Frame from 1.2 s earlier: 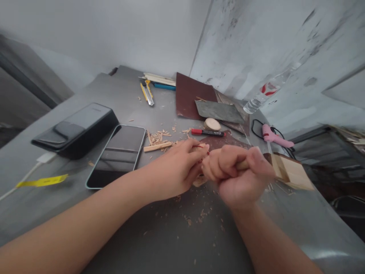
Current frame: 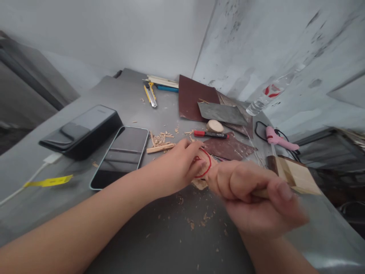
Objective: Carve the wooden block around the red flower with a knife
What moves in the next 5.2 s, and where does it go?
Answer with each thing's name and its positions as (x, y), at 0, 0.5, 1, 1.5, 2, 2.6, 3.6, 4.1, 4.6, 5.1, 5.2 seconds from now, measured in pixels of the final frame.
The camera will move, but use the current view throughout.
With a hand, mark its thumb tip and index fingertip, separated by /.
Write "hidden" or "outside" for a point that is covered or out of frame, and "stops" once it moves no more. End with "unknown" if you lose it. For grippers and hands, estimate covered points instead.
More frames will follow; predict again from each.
wooden block with red flower: (202, 163) (199, 160) (202, 163) (199, 162) (202, 162) (202, 164) (200, 168) (199, 167) (193, 135) (197, 143) (195, 144)
wood-handled carving knife: (254, 192) (229, 171) (251, 181) (231, 162) (257, 178) (242, 161) (228, 162) (224, 162) (224, 163) (228, 160) (226, 160)
left hand: (202, 159)/(204, 148) (198, 165)/(206, 150) (202, 161)/(204, 146) (201, 162)/(205, 153) (203, 159)/(205, 146) (202, 162)/(208, 144) (197, 200)/(214, 150) (198, 189)/(206, 145) (198, 148)/(194, 120) (194, 157)/(203, 131) (193, 158)/(203, 132)
right hand: (271, 179)/(257, 203) (236, 141)/(230, 177) (270, 161)/(256, 191) (239, 132)/(232, 173) (273, 158)/(259, 190) (266, 130)/(259, 162) (214, 158)/(213, 159) (211, 163)/(205, 146) (209, 181)/(207, 152) (214, 159)/(207, 151) (213, 162)/(205, 156)

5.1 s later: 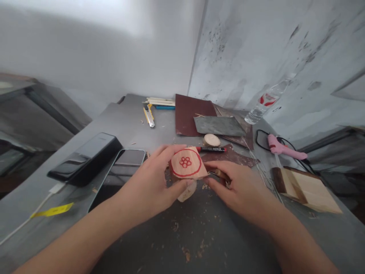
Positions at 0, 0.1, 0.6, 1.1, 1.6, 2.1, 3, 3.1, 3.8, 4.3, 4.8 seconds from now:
wooden block with red flower: (187, 164) (186, 165) (184, 180) (184, 179) (178, 186) (164, 172) (162, 169) (160, 169) (162, 170) (165, 171) (166, 174)
wood-handled carving knife: (222, 178) (221, 178) (215, 194) (206, 182) (217, 181) (231, 179) (190, 192) (189, 191) (184, 199) stops
left hand: (185, 178)/(192, 151) (184, 180)/(193, 152) (180, 166)/(186, 158) (183, 158)/(181, 152) (196, 168)/(188, 166) (174, 136)/(170, 154) (167, 128)/(156, 156) (160, 126)/(155, 154) (146, 131)/(157, 157) (150, 132)/(160, 158) (155, 135)/(163, 161)
right hand: (208, 178)/(202, 169) (207, 181)/(200, 174) (202, 197)/(197, 195) (193, 196)/(193, 161) (205, 181)/(193, 159) (252, 159)/(227, 166) (188, 193)/(178, 186) (187, 186)/(175, 185) (182, 198)/(167, 186) (180, 197)/(168, 184) (181, 195)/(167, 185)

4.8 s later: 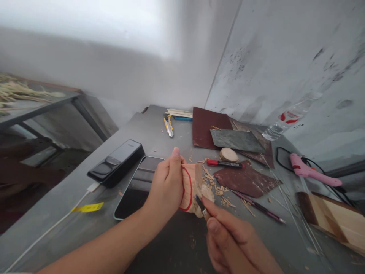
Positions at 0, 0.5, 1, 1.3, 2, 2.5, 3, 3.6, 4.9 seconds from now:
wooden block with red flower: (189, 187) (184, 187) (186, 185) (187, 184) (189, 186) (189, 187) (189, 186) (188, 189) (197, 194)
wood-handled carving knife: (207, 215) (210, 219) (209, 217) (209, 217) (211, 215) (210, 213) (211, 212) (226, 204) (245, 209)
right hand: (207, 212)/(187, 198) (218, 221)/(188, 200) (210, 214)/(189, 199) (210, 213)/(187, 197) (211, 213)/(190, 195) (209, 218)/(191, 196) (210, 217)/(191, 192) (225, 204)/(206, 187) (246, 176)/(239, 185)

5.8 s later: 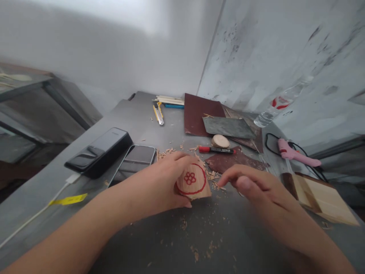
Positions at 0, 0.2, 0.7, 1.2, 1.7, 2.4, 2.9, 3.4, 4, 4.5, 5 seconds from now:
wooden block with red flower: (192, 180) (196, 179) (197, 179) (195, 172) stops
wood-handled carving knife: (242, 190) (259, 185) (248, 193) (222, 189) (220, 176) (217, 175) (219, 186) (217, 196) (217, 175) hidden hidden
left hand: (187, 202)/(199, 163) (193, 201)/(200, 166) (189, 199)/(206, 172) (193, 189)/(203, 170) (191, 187)/(198, 170) (192, 187)/(200, 169) (194, 187)/(196, 171) (189, 185)/(196, 166) (191, 187)/(197, 169) (193, 182)/(196, 167) (192, 185)/(199, 166)
right hand: (231, 175)/(222, 189) (271, 165)/(263, 205) (274, 174)/(274, 210) (231, 174)/(208, 186) (226, 149)/(227, 195) (218, 148)/(230, 176) (224, 137)/(238, 195) (219, 180)/(229, 209) (218, 152)/(230, 183) unknown

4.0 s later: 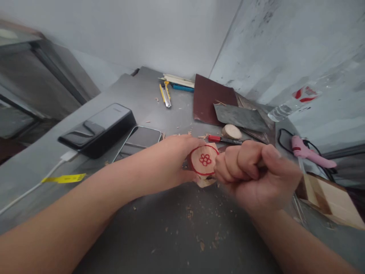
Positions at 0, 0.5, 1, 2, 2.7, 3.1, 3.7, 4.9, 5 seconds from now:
wood-handled carving knife: (248, 169) hidden hidden (279, 175) (262, 162) (266, 149) (274, 168) (277, 166) (272, 155)
left hand: (202, 177)/(209, 159) (205, 173)/(209, 157) (203, 175)/(211, 156) (206, 177)/(213, 153) (207, 177)/(210, 156) (205, 176)/(209, 152) (207, 183)/(209, 148) (204, 181)/(199, 141) (205, 181)/(199, 141)

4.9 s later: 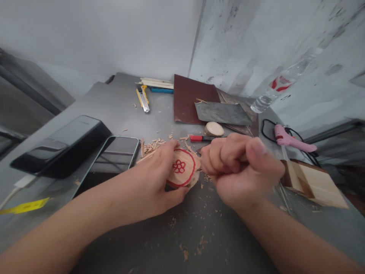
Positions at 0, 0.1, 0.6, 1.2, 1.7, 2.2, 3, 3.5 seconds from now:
wooden block with red flower: (181, 167) (181, 167) (181, 168) (182, 167) (183, 167) (183, 163) (183, 158) (182, 158)
wood-handled carving knife: (237, 163) (234, 150) (224, 144) (228, 150) (237, 140) (234, 160) (227, 163) (226, 162)
left hand: (184, 184)/(178, 143) (185, 184)/(178, 142) (183, 183)/(181, 145) (184, 184)/(180, 144) (177, 185)/(188, 141) unknown
right hand: (241, 131)/(242, 171) (237, 118)/(238, 160) (229, 113)/(236, 143) (244, 111)/(235, 154) (249, 110)/(247, 145) (233, 129)/(242, 177) (216, 106)/(239, 176) (221, 128)/(231, 178)

